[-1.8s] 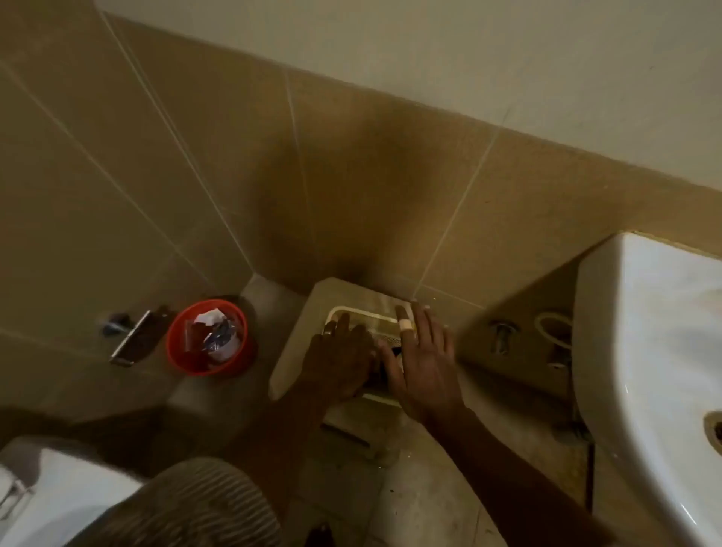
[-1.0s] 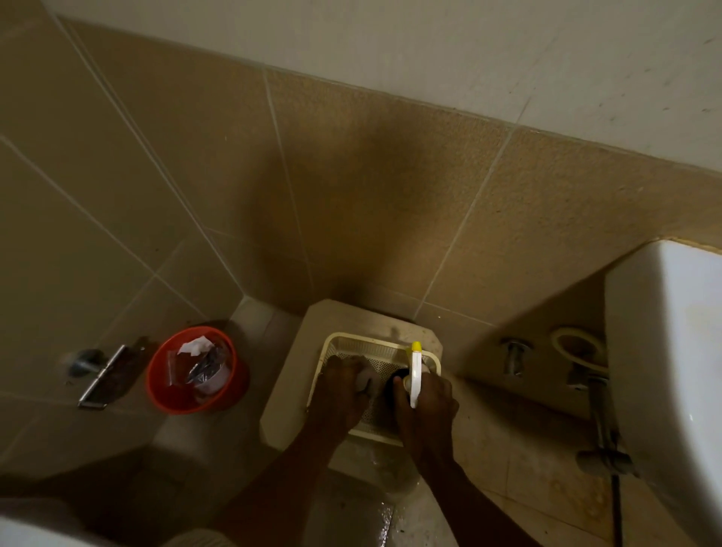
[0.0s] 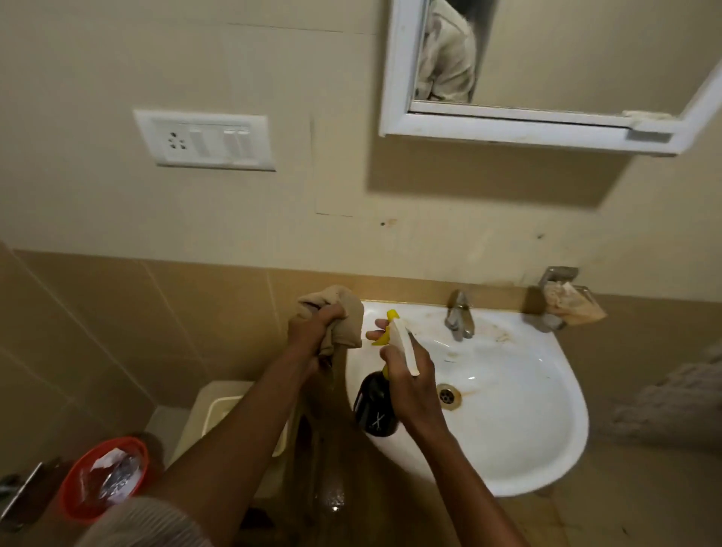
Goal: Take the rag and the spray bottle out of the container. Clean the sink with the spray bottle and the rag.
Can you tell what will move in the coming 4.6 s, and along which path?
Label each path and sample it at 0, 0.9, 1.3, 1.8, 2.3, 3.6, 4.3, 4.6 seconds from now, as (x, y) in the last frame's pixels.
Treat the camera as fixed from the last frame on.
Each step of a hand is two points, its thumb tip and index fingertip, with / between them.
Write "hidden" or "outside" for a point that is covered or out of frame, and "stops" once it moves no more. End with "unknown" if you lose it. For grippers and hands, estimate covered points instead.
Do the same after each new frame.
beige cloth rag: (338, 319) (372, 305) (424, 314) (425, 328) (373, 342) (443, 329) (429, 348) (404, 380)
black spray bottle with yellow nozzle: (379, 390) (445, 405) (464, 406) (460, 399) (441, 399) (490, 416) (486, 409) (486, 418)
left hand: (348, 313)/(342, 314) (370, 321)/(378, 297) (416, 326)/(433, 304) (423, 332)/(441, 312) (368, 353)/(381, 337) (440, 344)/(446, 328) (418, 361)/(439, 341) (393, 396)/(411, 377)
right hand: (386, 342)/(373, 329) (441, 352)/(433, 369) (460, 355)/(452, 371) (460, 352)/(450, 363) (435, 348)/(428, 355) (490, 366)/(477, 382) (486, 360)/(472, 371) (484, 370)/(472, 380)

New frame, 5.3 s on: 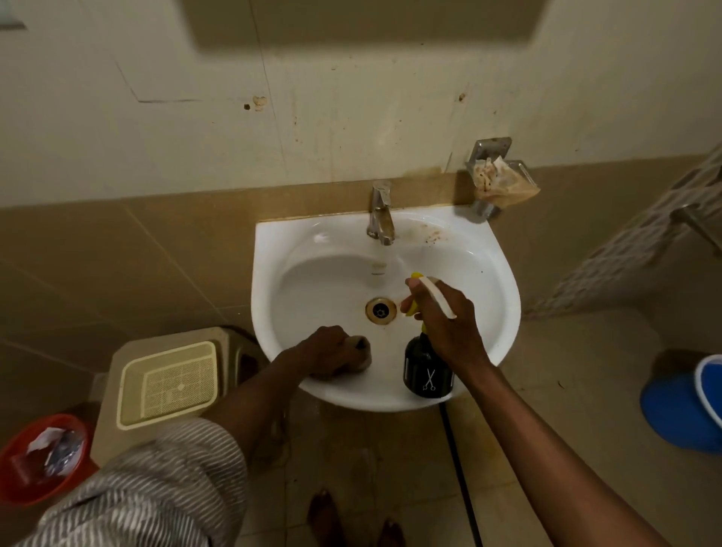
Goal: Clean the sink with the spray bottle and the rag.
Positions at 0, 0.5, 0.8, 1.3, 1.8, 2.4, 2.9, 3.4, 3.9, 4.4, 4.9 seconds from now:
beige cloth rag: (355, 354) (435, 383) (419, 389) (344, 386) (458, 367) (318, 292) (382, 331) (424, 330) (511, 360) (474, 348) (385, 385)
black spray bottle with yellow nozzle: (428, 352) (489, 365) (520, 347) (486, 372) (507, 343) (384, 451) (403, 479) (437, 457) (493, 409) (496, 420) (459, 407)
left hand: (360, 354)/(346, 361) (456, 390)/(448, 396) (407, 386)/(408, 381) (354, 387)/(353, 369) (458, 366)/(464, 370) (323, 280)/(321, 295) (384, 339)/(383, 333) (439, 339)/(441, 329) (511, 378)/(519, 368) (459, 356)/(477, 345) (372, 408)/(386, 414)
right hand: (419, 278)/(407, 303) (489, 279)/(468, 298) (511, 259)/(488, 274) (480, 284)/(456, 297) (492, 255)/(473, 274) (387, 360)/(378, 381) (431, 392)/(418, 415) (473, 380)/(448, 397) (566, 346)/(533, 339) (578, 358)/(552, 344) (525, 346)/(499, 333)

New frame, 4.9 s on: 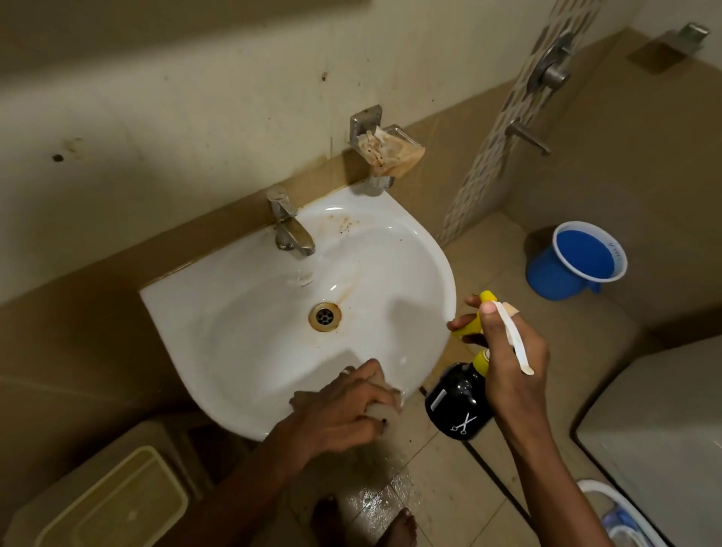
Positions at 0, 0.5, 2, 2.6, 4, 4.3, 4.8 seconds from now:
beige cloth rag: (379, 395) (315, 312) (334, 300) (343, 232) (431, 268) (487, 239) (377, 264)
black spray bottle with yellow nozzle: (465, 387) (454, 389) (403, 345) (430, 302) (534, 262) (565, 252) (542, 266)
left hand: (379, 424)/(392, 421) (318, 339)/(315, 327) (332, 295)/(327, 280) (372, 246)/(337, 221) (486, 247)/(468, 250) (466, 236)/(472, 231) (386, 267)/(386, 257)
right hand: (493, 305)/(467, 303) (489, 308)/(458, 307) (383, 263)/(377, 293) (408, 237)/(400, 254) (552, 188)/(522, 208) (594, 170)/(559, 187) (575, 186)/(526, 199)

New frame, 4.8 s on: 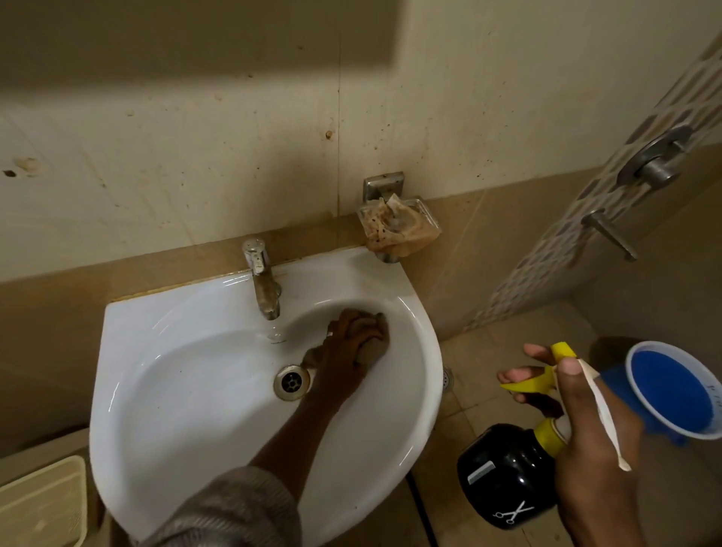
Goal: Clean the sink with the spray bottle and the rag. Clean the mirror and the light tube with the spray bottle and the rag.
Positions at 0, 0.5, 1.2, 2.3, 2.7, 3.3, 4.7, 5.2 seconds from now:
beige cloth rag: (363, 342) (354, 414) (314, 526) outside outside hidden hidden hidden
black spray bottle with yellow nozzle: (519, 462) (476, 484) outside hidden hidden hidden hidden hidden
left hand: (372, 349)/(377, 336) (360, 403)/(374, 412) (328, 515)/(337, 504) unknown
right hand: (594, 363)/(531, 344) (533, 366)/(482, 372) (548, 407)/(491, 383) unknown

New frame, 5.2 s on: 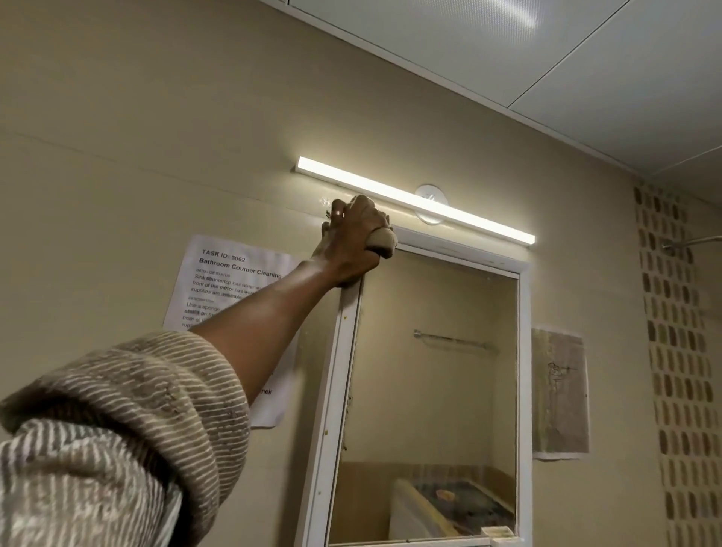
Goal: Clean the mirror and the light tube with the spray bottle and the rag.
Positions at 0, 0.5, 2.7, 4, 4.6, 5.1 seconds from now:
beige cloth rag: hidden hidden (315, 354) (543, 273) (486, 278) (431, 261)
black spray bottle with yellow nozzle: hidden hidden (415, 407) (664, 400) (647, 405) (584, 383)

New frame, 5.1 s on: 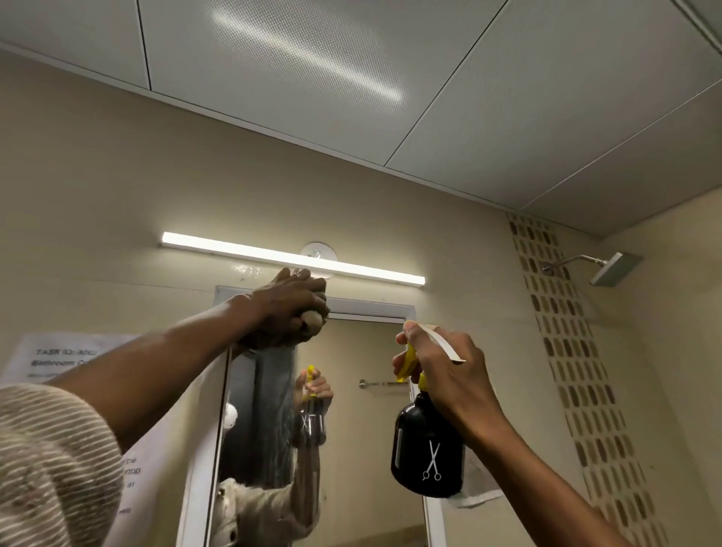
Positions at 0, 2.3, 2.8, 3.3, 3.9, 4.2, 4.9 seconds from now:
beige cloth rag: (305, 321) (383, 372) (435, 341) (447, 391) outside outside outside
black spray bottle with yellow nozzle: (428, 433) outside outside outside outside outside outside
left hand: (305, 323)/(320, 318) (388, 361)/(385, 345) (425, 350)/(425, 331) (447, 403)/(434, 375) outside outside outside
right hand: (412, 321)/(395, 348) (480, 451)/(473, 481) outside outside outside outside outside

